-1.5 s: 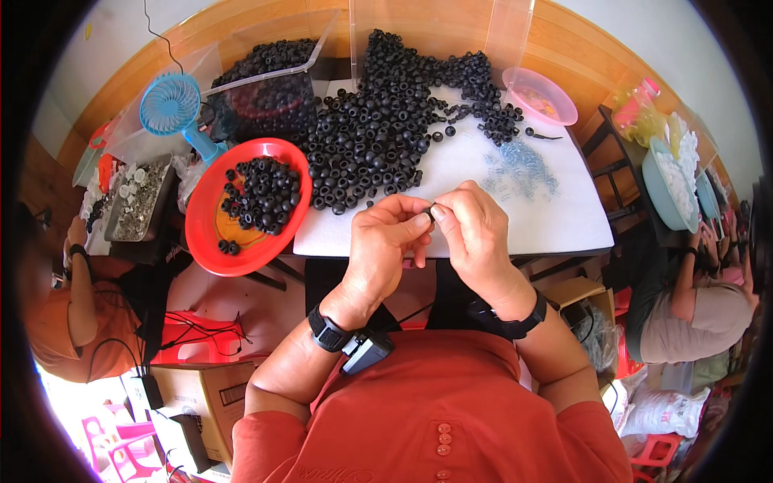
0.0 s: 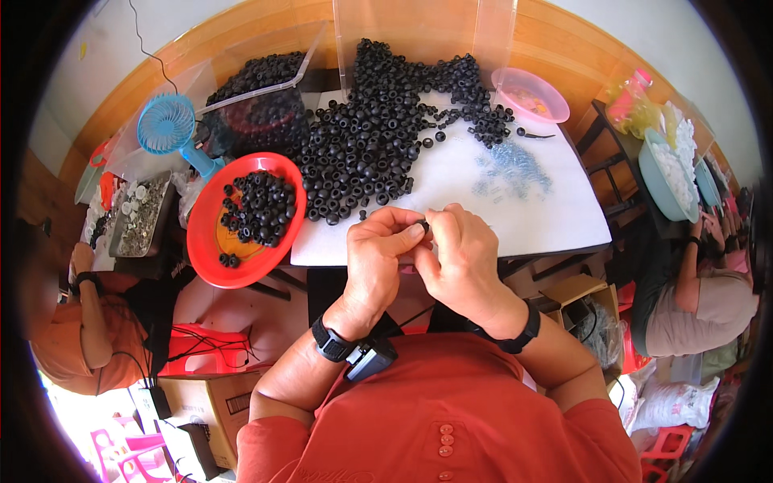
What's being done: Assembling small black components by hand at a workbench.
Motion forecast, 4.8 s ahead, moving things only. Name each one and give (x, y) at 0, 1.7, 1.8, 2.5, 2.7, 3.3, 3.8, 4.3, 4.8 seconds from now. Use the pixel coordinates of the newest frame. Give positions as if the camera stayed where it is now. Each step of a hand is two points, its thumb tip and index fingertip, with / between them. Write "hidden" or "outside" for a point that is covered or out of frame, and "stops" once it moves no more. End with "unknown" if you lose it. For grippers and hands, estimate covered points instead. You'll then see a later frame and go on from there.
black round plastic shell: (424, 226) (430, 231) (431, 231) (428, 233) (430, 231) (442, 239) (446, 240) (450, 240) (454, 240)
left hand: (418, 223)/(421, 218) (422, 227)/(428, 231) (422, 226)/(427, 232) (419, 226)/(425, 233) (419, 225)/(424, 233) (438, 234)/(443, 246) (441, 237)/(441, 252) (440, 255)/(451, 243) (446, 249)/(449, 239)
right hand: (423, 242)/(432, 234) (440, 238)/(444, 225) (441, 236)/(444, 223) (440, 228)/(444, 229) (439, 231)/(445, 229) (442, 243)/(453, 233) (438, 252)/(451, 238) (455, 241)/(458, 238) (462, 247)/(455, 240)

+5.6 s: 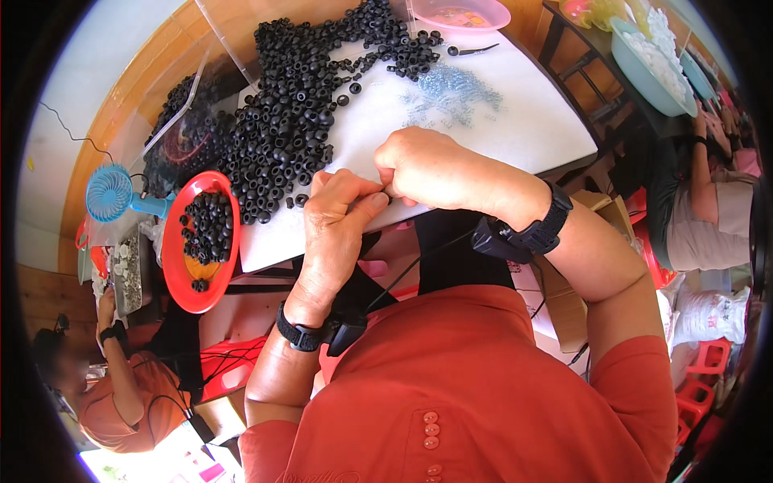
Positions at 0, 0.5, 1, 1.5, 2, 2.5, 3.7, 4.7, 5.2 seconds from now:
black round plastic shell: (302, 200) (302, 200) (302, 200) (302, 200) (302, 200) (302, 200) hidden (320, 221) (287, 239)
left hand: (381, 202)/(382, 197) (387, 200)/(384, 199) (398, 201)/(391, 184) (224, 224)/(217, 215) (451, 185)/(430, 115) (426, 246)/(419, 175) (307, 205)/(305, 193) (314, 222)/(325, 208) (291, 233)/(302, 224)
right hand: (402, 185)/(403, 188) (406, 187)/(404, 184) (405, 172)/(400, 175) (426, 168)/(421, 167) (458, 143)/(453, 113) (451, 159)/(447, 137) (443, 191)/(428, 186) (325, 205)/(326, 196) (307, 239)/(295, 230)

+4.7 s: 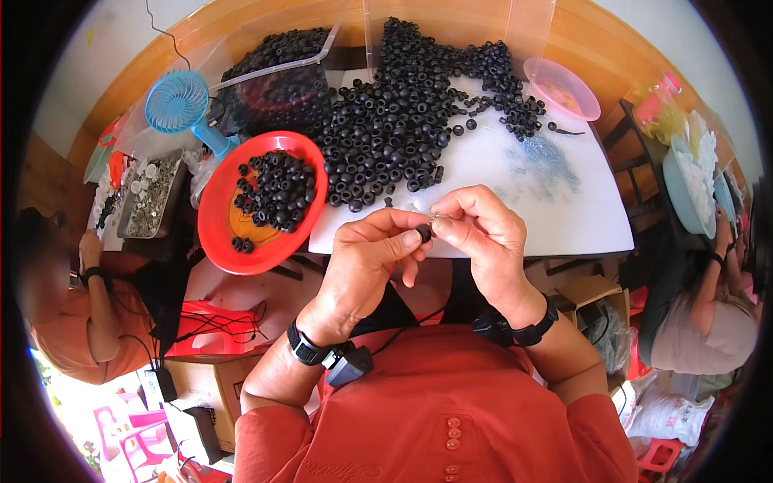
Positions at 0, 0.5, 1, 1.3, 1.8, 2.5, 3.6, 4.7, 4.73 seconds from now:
black round plastic shell: (424, 233) (395, 239) (352, 245) (356, 253) (395, 219) (402, 209) (428, 216) (444, 216) (443, 215)
small black plastic insert: (388, 202) (388, 202) (392, 201) (411, 210) (443, 227) hidden hidden (452, 209) (452, 209)
left hand: (413, 231)/(424, 222) (389, 233)/(402, 229) (344, 238)/(361, 232) (347, 248)/(366, 235) (384, 214)/(403, 204) (391, 207)/(410, 195) (418, 215)/(432, 202) (440, 218)/(447, 209) (440, 217)/(446, 208)
right hand: (440, 221)/(441, 214) (411, 245)/(410, 234) (403, 209)/(405, 205) (409, 210)/(408, 206) (461, 226)/(456, 220) (455, 235)/(454, 232) (452, 241)/(452, 235) (457, 212)/(458, 207) (457, 212)/(459, 208)

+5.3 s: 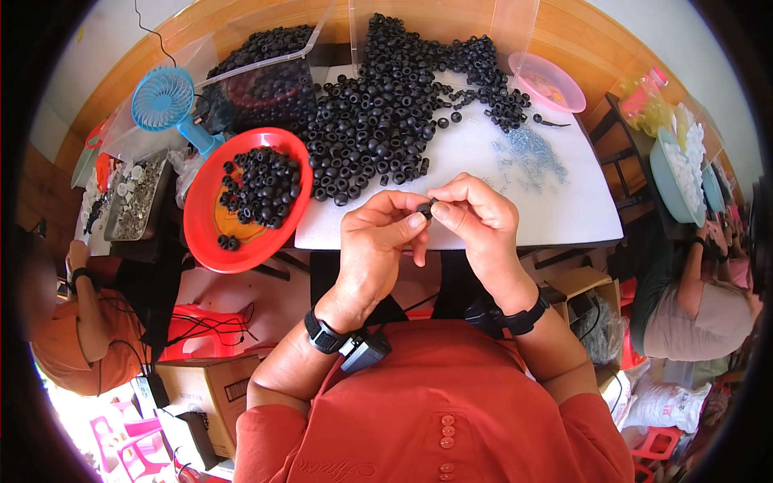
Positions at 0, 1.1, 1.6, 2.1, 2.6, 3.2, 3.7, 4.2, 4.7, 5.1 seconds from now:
black round plastic shell: (424, 210) (422, 208) (424, 208) (425, 212) (427, 212) (438, 219) (441, 222) (451, 238) (456, 247) hidden
left hand: (421, 213)/(426, 204) (416, 208)/(421, 199) (420, 209)/(422, 201) (425, 210)/(428, 204) (425, 210)/(428, 202) (433, 211)/(438, 219) (439, 220)/(441, 228) (443, 237)/(440, 238) (450, 245)/(449, 255) (429, 266)/(426, 276)
right hand: (437, 206)/(437, 201) (442, 209)/(436, 198) (438, 216)/(443, 207) (437, 218)/(446, 216) (435, 228)/(438, 215) (434, 226)/(449, 222) (438, 226)/(455, 218) (438, 242)/(462, 234) (441, 250)/(467, 242) (409, 277)/(442, 275)

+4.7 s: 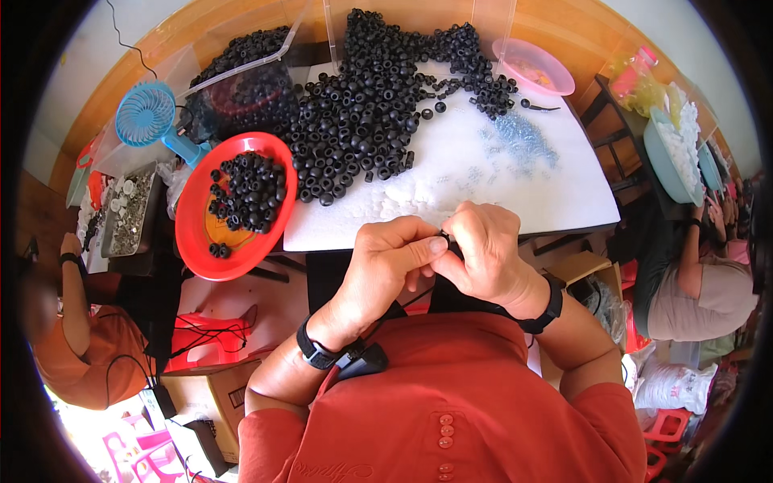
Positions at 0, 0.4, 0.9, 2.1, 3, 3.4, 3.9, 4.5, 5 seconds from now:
black round plastic shell: hidden hidden hidden (406, 202) (413, 207) (414, 200) (420, 198) (407, 211) (363, 217)
left hand: (439, 239)/(439, 249) (419, 261)/(417, 272) (255, 188)/(252, 187) (400, 212)/(406, 196) (403, 216)/(416, 195) (410, 214)/(403, 197) (413, 206)/(412, 196) (407, 217)/(411, 205) (359, 221)/(362, 208)
right hand: (431, 245)/(457, 235) (400, 273)/(433, 270) (449, 181)/(448, 180) (431, 192)/(434, 190) (461, 203)/(461, 199) (459, 209)/(458, 202) (461, 207)/(462, 199) (414, 248)/(401, 220) (389, 185)/(381, 179)

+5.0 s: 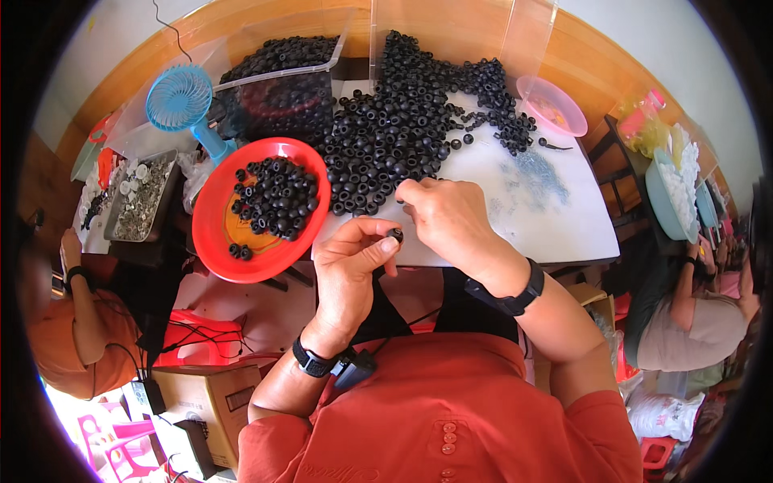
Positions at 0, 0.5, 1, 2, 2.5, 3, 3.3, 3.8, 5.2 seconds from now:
black round plastic shell: (395, 235) (394, 237) (395, 237) (433, 229) (432, 226) (433, 228) (432, 230) (435, 233) (442, 244)
small black plastic insert: (400, 200) (438, 228) (455, 235) (449, 217) (443, 215) (440, 220) (438, 223) hidden hidden
left hand: (391, 238)/(393, 227) (391, 239)/(395, 228) (391, 240)/(397, 224) (426, 231)/(435, 219) (427, 228)/(433, 220) (429, 230)/(435, 222) (429, 232)/(433, 226) (431, 236)/(434, 228) (441, 241)/(438, 251)
right hand: (417, 208)/(411, 201) (444, 234)/(449, 228) (469, 235)/(463, 230) (455, 217)/(454, 210) (446, 217)/(445, 211) (445, 219)/(447, 214) (446, 226)/(445, 220) (448, 239)/(446, 224) (431, 249)/(448, 240)

